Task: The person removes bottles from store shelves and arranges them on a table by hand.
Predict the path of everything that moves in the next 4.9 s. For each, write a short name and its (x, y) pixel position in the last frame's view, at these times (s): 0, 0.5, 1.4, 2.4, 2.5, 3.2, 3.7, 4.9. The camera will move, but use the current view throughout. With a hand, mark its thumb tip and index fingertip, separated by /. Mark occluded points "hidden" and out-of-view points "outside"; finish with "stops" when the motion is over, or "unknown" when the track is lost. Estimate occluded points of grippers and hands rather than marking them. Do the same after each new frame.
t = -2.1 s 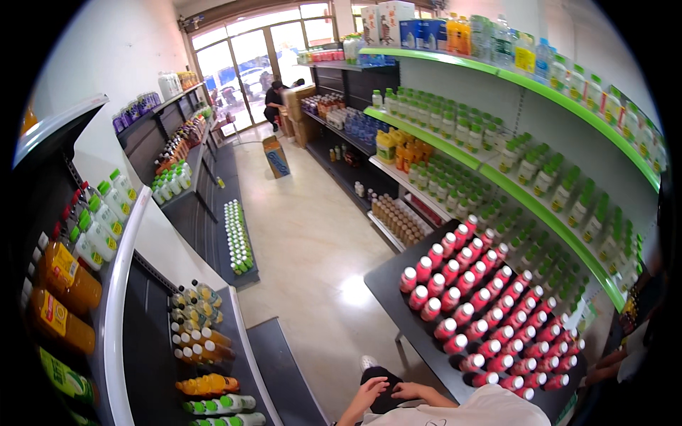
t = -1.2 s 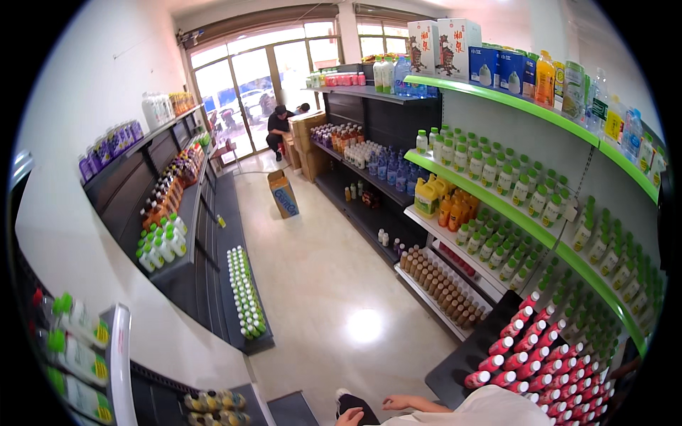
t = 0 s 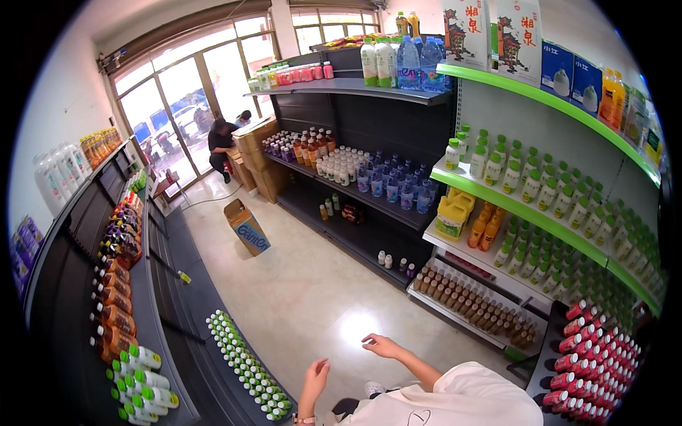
pink drink bottle with white cap: (307, 75) (307, 75) (307, 75) (307, 75) (307, 75) (318, 73) (309, 67) (294, 196)
left hand: (328, 364)/(327, 360) (299, 324)/(302, 323) (289, 233)/(293, 235) (285, 101)/(288, 99) (285, 97)/(288, 94) (317, 71)/(313, 62) (305, 68)/(304, 62) (278, 164)/(304, 170)
right hand: (363, 346)/(363, 340) (339, 313)/(340, 313) (240, 181)/(234, 192) (262, 116)/(265, 114) (264, 113)/(266, 111) (301, 84)/(303, 82) (298, 75)/(306, 65) (280, 182)/(299, 195)

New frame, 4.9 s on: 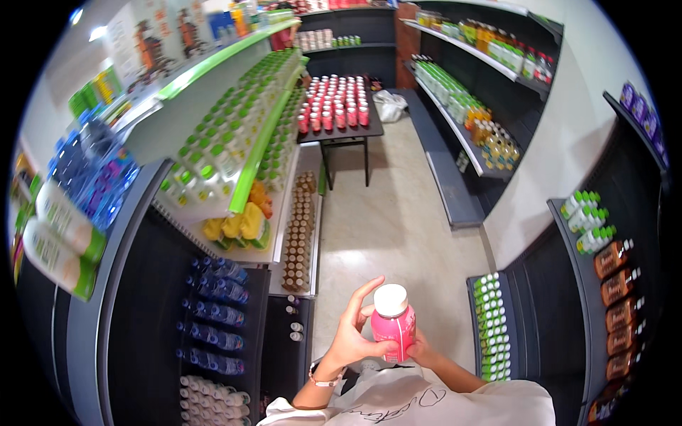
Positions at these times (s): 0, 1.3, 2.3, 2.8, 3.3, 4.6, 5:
pink drink bottle with white cap: (393, 324) (409, 199) (427, 130) (424, 104) (418, 91) (372, 69) (362, 76)
left hand: (398, 349)/(376, 279) (402, 179)/(406, 182) (425, 116)/(427, 121) (426, 94)/(424, 97) (420, 80)/(418, 84) (373, 61)/(367, 64) (363, 67)/(357, 71)
right hand: (402, 349)/(383, 323) (408, 184)/(404, 189) (427, 115)/(426, 122) (423, 96)/(424, 96) (419, 85)/(417, 85) (374, 65)/(369, 64) (363, 73)/(358, 72)

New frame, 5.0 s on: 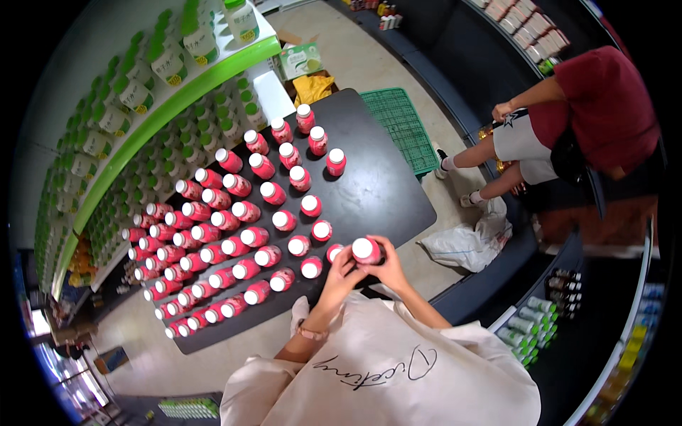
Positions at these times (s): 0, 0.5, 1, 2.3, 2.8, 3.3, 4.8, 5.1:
pink drink bottle with white cap: (368, 252) (352, 195) (351, 190) hidden hidden hidden hidden hidden
left hand: (364, 269)/(354, 245) (355, 199)/(353, 197) (354, 208)/(351, 209) outside outside outside (109, 405)/(109, 396) (104, 401)/(104, 393)
right hand: (362, 265)/(370, 238) (356, 205)/(349, 183) (353, 202)/(348, 180) outside outside (191, 423)/(197, 425) (114, 405)/(113, 399) (104, 401)/(108, 399)

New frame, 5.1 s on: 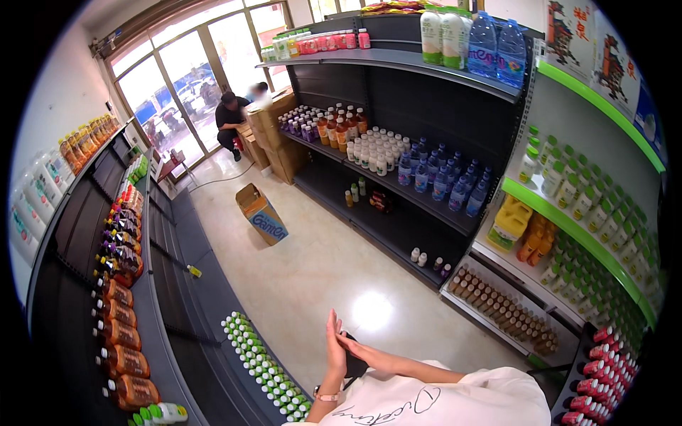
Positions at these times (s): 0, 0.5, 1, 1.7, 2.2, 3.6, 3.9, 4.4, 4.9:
pink drink bottle with white cap: (363, 39) (363, 39) (363, 39) (363, 39) (363, 39) (358, 42) (350, 42) (342, 41) (319, 74)
left hand: (325, 325)/(331, 310) (268, 248)/(279, 242) (282, 215)/(293, 216) (295, 157)/(306, 160) (307, 71)/(314, 63) (355, 36)/(361, 30) (350, 32)/(358, 29) (345, 33)/(354, 33) (300, 81)/(305, 66)
right hand: (349, 344)/(337, 335) (280, 265)/(276, 263) (287, 228)/(287, 231) (297, 165)/(295, 169) (307, 67)/(308, 65) (357, 43)/(370, 36) (352, 44)/(354, 40) (342, 46)/(344, 45) (312, 78)/(314, 70)

